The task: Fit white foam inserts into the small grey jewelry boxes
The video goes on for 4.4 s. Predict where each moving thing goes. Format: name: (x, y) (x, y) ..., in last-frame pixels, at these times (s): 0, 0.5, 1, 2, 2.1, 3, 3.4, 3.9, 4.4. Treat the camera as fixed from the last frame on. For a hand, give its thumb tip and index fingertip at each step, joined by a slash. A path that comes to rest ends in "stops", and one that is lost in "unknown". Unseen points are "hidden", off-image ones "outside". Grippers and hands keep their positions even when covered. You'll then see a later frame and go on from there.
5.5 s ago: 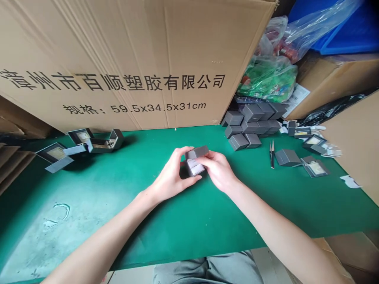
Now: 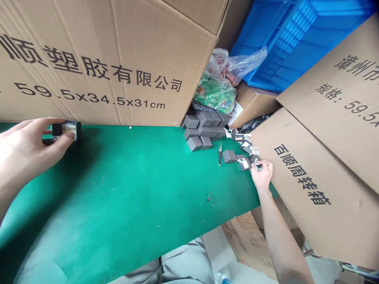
grey hinged jewelry box: hidden hidden (78, 133) (132, 156) (128, 156) (126, 153) (130, 148) (137, 150) (144, 157)
white lid insert: hidden hidden (262, 167) (170, 158) (161, 146) (153, 155) (163, 148) (148, 158) (145, 161)
white foam base insert: hidden hidden (257, 172) (173, 169) (160, 160) (157, 149) (154, 155) (156, 149) (156, 149)
right hand: (252, 165)/(255, 163) (256, 165)/(257, 166) (263, 164)/(263, 167) (169, 158)/(171, 163) (162, 145)/(163, 151) (150, 160)/(151, 156) (159, 152)/(160, 149) (156, 162)/(146, 161) (151, 164)/(142, 163)

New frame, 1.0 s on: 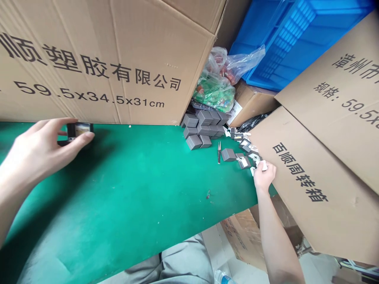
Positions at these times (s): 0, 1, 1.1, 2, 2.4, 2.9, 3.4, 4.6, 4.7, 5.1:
grey hinged jewelry box: (78, 132) (131, 154) (128, 154) (126, 152) (129, 146) (137, 148) (143, 155) (136, 150) stops
white lid insert: (261, 165) (170, 156) (160, 144) (152, 153) (162, 146) (147, 156) (144, 159) (151, 153) (151, 153) (154, 156)
white foam base insert: (256, 170) (173, 166) (160, 158) (156, 147) (153, 153) (155, 147) stops
left hand: (98, 135)/(81, 121) (143, 170)/(136, 137) (142, 169)/(134, 136) (128, 144)/(130, 135) (129, 150)/(132, 131) (144, 163)/(133, 130) (148, 169)/(143, 138) (143, 161)/(134, 130) stops
right hand: (262, 162)/(262, 165) (169, 156)/(170, 161) (161, 143)/(162, 150) (149, 157)/(150, 154) (158, 150)/(159, 148) (156, 159)/(146, 158) (151, 162)/(142, 161) (155, 157)/(150, 156) (155, 157)/(150, 157) (158, 158)/(153, 159)

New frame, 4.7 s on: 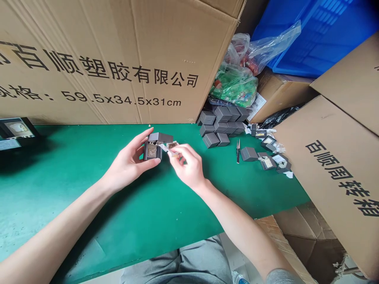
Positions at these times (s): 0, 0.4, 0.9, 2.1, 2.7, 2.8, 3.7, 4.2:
grey hinged jewelry box: (156, 148) (156, 147) (159, 147) (164, 152) (164, 154) (164, 154) (161, 151) (162, 158)
white lid insert: (169, 151) (172, 153) (168, 154) hidden hidden hidden (162, 148) (160, 156)
left hand: (163, 159)/(154, 128) (162, 159)/(154, 129) (163, 156)/(156, 137) (159, 160)/(167, 146) (165, 163)/(168, 141) (166, 164)/(168, 142) (167, 160)/(158, 139) (165, 159)/(163, 150)
right hand: (173, 155)/(168, 154) (175, 155)/(171, 156) (170, 154)/(168, 154) (164, 161)/(156, 155) (167, 157)/(163, 154) (167, 158)/(163, 155) (168, 154)/(168, 150) (166, 158)/(159, 152)

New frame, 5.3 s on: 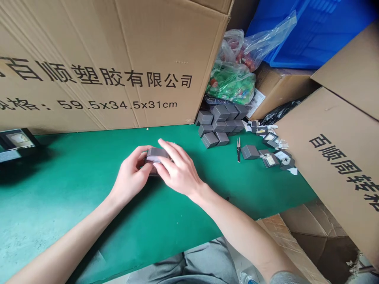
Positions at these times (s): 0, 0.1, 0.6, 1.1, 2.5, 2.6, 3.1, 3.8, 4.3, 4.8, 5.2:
right hand: (157, 163)/(155, 158) (159, 162)/(155, 157) (162, 160)/(158, 144) (165, 159)/(159, 145) (164, 160)/(158, 148) (164, 160)/(158, 149) (165, 160)/(157, 149) (166, 160)/(159, 146) (166, 160)/(158, 149) stops

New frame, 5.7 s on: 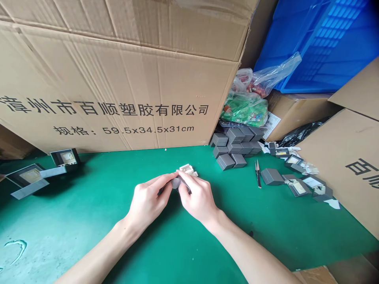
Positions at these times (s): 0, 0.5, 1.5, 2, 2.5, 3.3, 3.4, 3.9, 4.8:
grey hinged jewelry box: (175, 182) (163, 165) (160, 165) (157, 168) (158, 168) (169, 173) stops
white lid insert: hidden (164, 163) (162, 162) (159, 165) (160, 164) (170, 170) (170, 170) (171, 168) hidden
white foam base insert: (188, 170) (188, 173) (180, 182) (184, 186) (183, 185) (185, 175) (184, 175) (185, 174) (187, 172)
left hand: (170, 181)/(176, 175) (156, 162)/(160, 156) (156, 164)/(159, 158) (147, 156)/(158, 161) (154, 160)/(158, 161) (164, 175)/(170, 159) (163, 178)/(170, 158) (168, 191)/(171, 155) (169, 168)/(174, 167)
right hand: (182, 182)/(175, 171) (198, 174)/(188, 165) (186, 173)/(180, 173) (184, 185)/(184, 173) (184, 192)/(183, 184) (185, 181)/(183, 174) (185, 181)/(183, 175) (185, 181)/(182, 171) (186, 178)/(184, 169)

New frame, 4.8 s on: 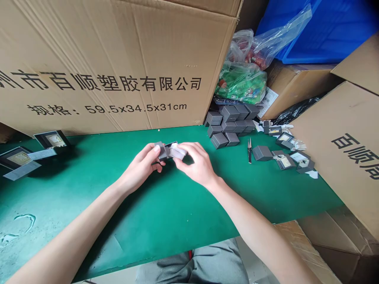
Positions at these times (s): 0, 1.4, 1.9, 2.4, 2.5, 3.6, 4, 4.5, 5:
grey hinged jewelry box: (163, 152) (170, 157) (169, 154) (166, 149) (167, 149) (166, 148) (165, 148) (168, 152) (167, 151)
white foam base insert: (178, 151) (170, 165) (168, 162) (168, 158) stops
left hand: (160, 147)/(166, 147) (167, 154)/(175, 152) (165, 158)/(170, 144) (165, 155)/(169, 143) (165, 155)/(170, 144) (163, 152)/(170, 144) stops
right hand: (178, 157)/(175, 149) (173, 169)/(164, 161) (172, 165)/(162, 157) (172, 162)/(168, 152) (173, 161)/(169, 152) (174, 162)/(169, 156) (173, 161)/(170, 158) stops

